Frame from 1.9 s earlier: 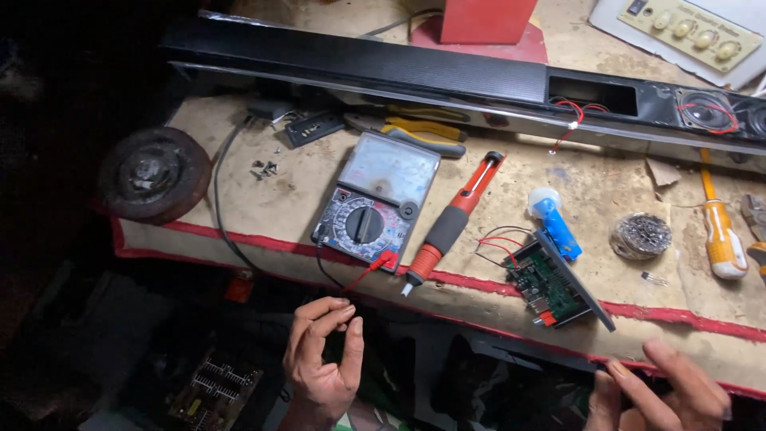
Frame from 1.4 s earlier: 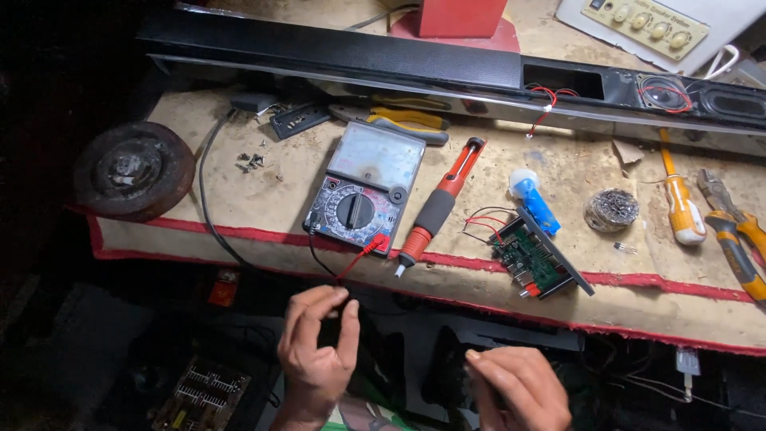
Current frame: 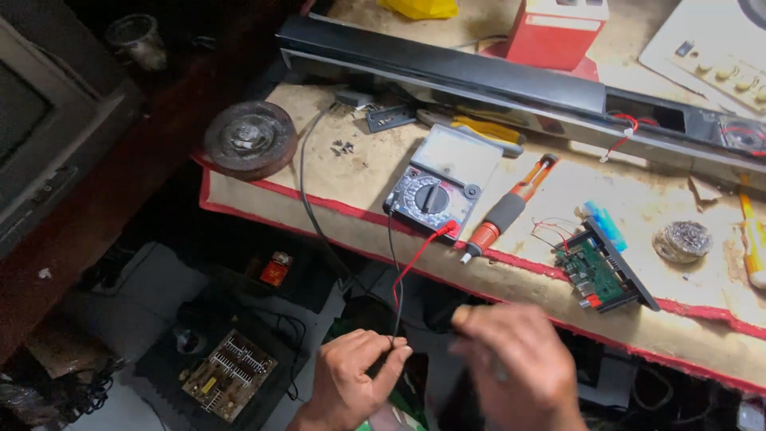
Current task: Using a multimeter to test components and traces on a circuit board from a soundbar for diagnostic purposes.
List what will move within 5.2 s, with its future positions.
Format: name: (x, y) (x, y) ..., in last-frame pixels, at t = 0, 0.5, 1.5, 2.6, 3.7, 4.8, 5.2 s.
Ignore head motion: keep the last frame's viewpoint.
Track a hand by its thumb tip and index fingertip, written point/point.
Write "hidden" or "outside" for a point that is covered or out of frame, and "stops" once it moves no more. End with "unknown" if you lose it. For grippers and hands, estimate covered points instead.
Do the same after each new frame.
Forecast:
black multimeter probe with lead: (394, 339) (401, 333) (392, 359) (414, 354) (610, 370) (554, 291) (556, 291)
red multimeter probe with lead: hidden (397, 327) (366, 328) hidden hidden hidden hidden
left hand: (406, 346)/(399, 351) (402, 358)/(408, 330) (370, 330)/(370, 326) (425, 363)/(420, 380) (458, 316)/(458, 310) (533, 233)/(536, 231) (533, 234)/(537, 232)
right hand: (454, 338)/(461, 323) (418, 195)/(446, 196) (403, 368)/(408, 341) (424, 412)/(427, 378) (602, 380)/(610, 369) (544, 296)/(551, 276) (544, 297)/(551, 278)

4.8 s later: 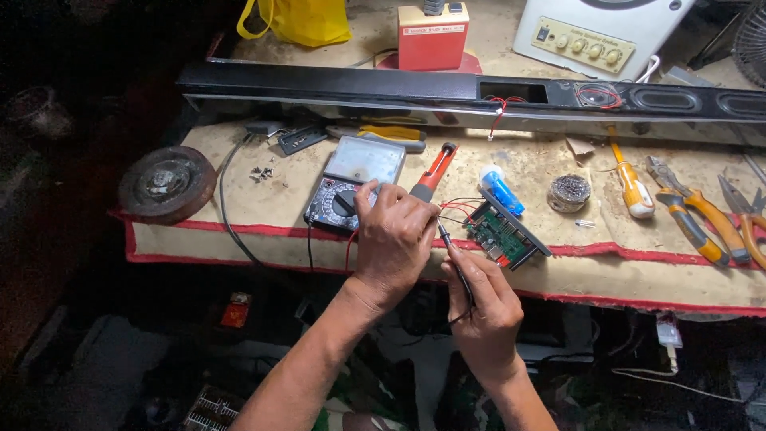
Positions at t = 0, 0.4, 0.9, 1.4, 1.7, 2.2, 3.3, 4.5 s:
right hand: (449, 268)/(450, 248) (450, 268)/(451, 250) (448, 267)/(447, 249) (449, 263)/(452, 243) (450, 260)/(455, 241) (453, 259)/(455, 240) (454, 258)/(453, 241) (445, 292)/(458, 263)

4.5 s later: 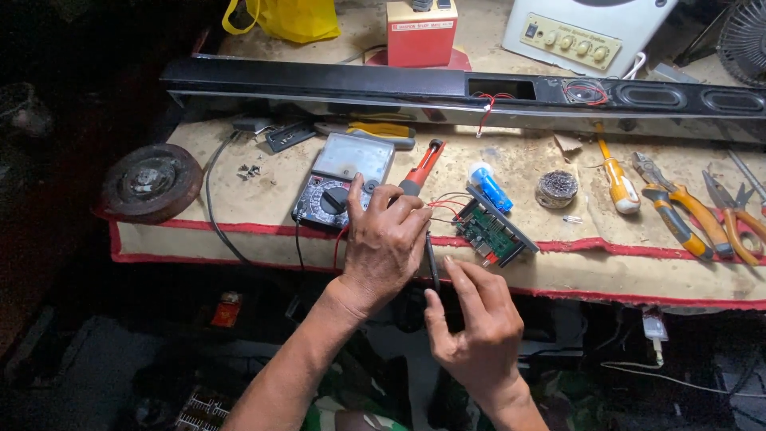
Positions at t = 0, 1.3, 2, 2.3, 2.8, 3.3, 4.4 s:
green circuit board with black panel: (492, 227) (476, 186) (464, 185) (464, 186) (465, 184) (466, 184) (476, 197)
analog multimeter: (343, 180) (343, 180) (343, 180) (343, 180) (349, 179) (372, 124) (397, 122)
black multimeter probe with lead: (432, 261) (428, 231) stops
left hand: (429, 223)/(431, 216) (435, 207)/(427, 179) (407, 138)/(419, 126) (331, 128)/(332, 108) (371, 178)/(339, 119) (377, 106)/(348, 50) (403, 138)/(399, 109)
right hand: (433, 289)/(446, 260) (511, 185)/(513, 177) (500, 187)/(501, 170) (501, 186)/(500, 173) (501, 186)/(500, 171) (502, 186)/(502, 172) (513, 177)/(506, 170)

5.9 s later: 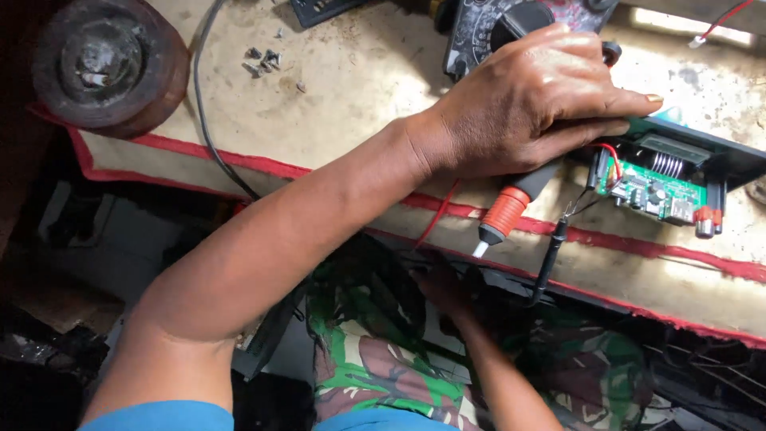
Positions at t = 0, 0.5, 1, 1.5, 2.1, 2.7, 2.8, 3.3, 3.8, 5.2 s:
green circuit board with black panel: (664, 177) (682, 172) (687, 175) (685, 183) (686, 173) (706, 155) (705, 155) (713, 157) (714, 172) (695, 177)
red multimeter probe with lead: hidden hidden hidden (612, 352) (708, 253) (743, 224) (765, 248) (758, 236) outside outside
left hand: (620, 122)/(658, 100) (618, 122)/(671, 96) (612, 120)/(675, 100) (615, 121)/(677, 110) (616, 120)/(673, 108) (639, 137)/(666, 116) (638, 134)/(667, 114) (646, 133)/(665, 112) (644, 132)/(674, 111) (631, 121)/(663, 97)
right hand: (411, 270)/(422, 248) (426, 303)/(420, 296) unknown

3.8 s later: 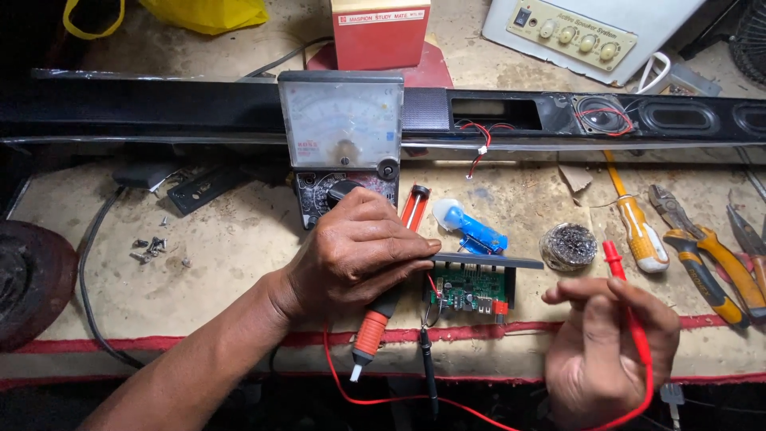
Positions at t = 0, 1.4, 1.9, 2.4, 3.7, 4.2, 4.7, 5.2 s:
red multimeter probe with lead: (624, 291) (576, 253) (564, 316) (533, 331) (522, 330) (524, 331) (520, 331) (518, 332)
left hand: (426, 264)/(437, 249) (420, 255)/(429, 239) (433, 262)/(441, 247) (438, 264)/(439, 250) (439, 279)/(444, 260) (440, 280)/(445, 261) (440, 285)/(444, 267) (441, 286)/(446, 267)
right hand: (599, 301)/(623, 288) (546, 263)/(556, 235) (589, 352)/(574, 315) (547, 360)/(524, 321) (505, 338)/(500, 317) (506, 340)/(503, 316) (500, 340)/(500, 317) (495, 340)/(496, 316)

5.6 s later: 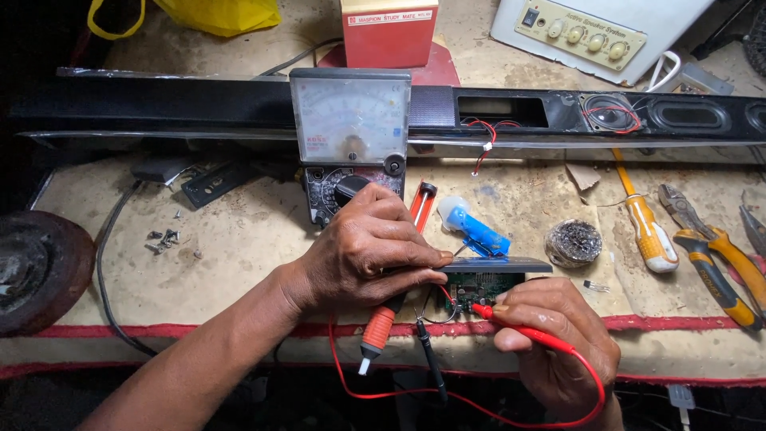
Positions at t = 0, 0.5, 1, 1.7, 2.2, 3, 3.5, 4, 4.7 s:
right hand: (497, 334)/(498, 312) (494, 331)/(499, 315) (496, 336)/(499, 315) (495, 349)/(496, 318) (490, 345)/(492, 315) (491, 345)/(494, 315) (493, 347)/(495, 316) (491, 344)/(494, 317) (488, 334)/(495, 316)

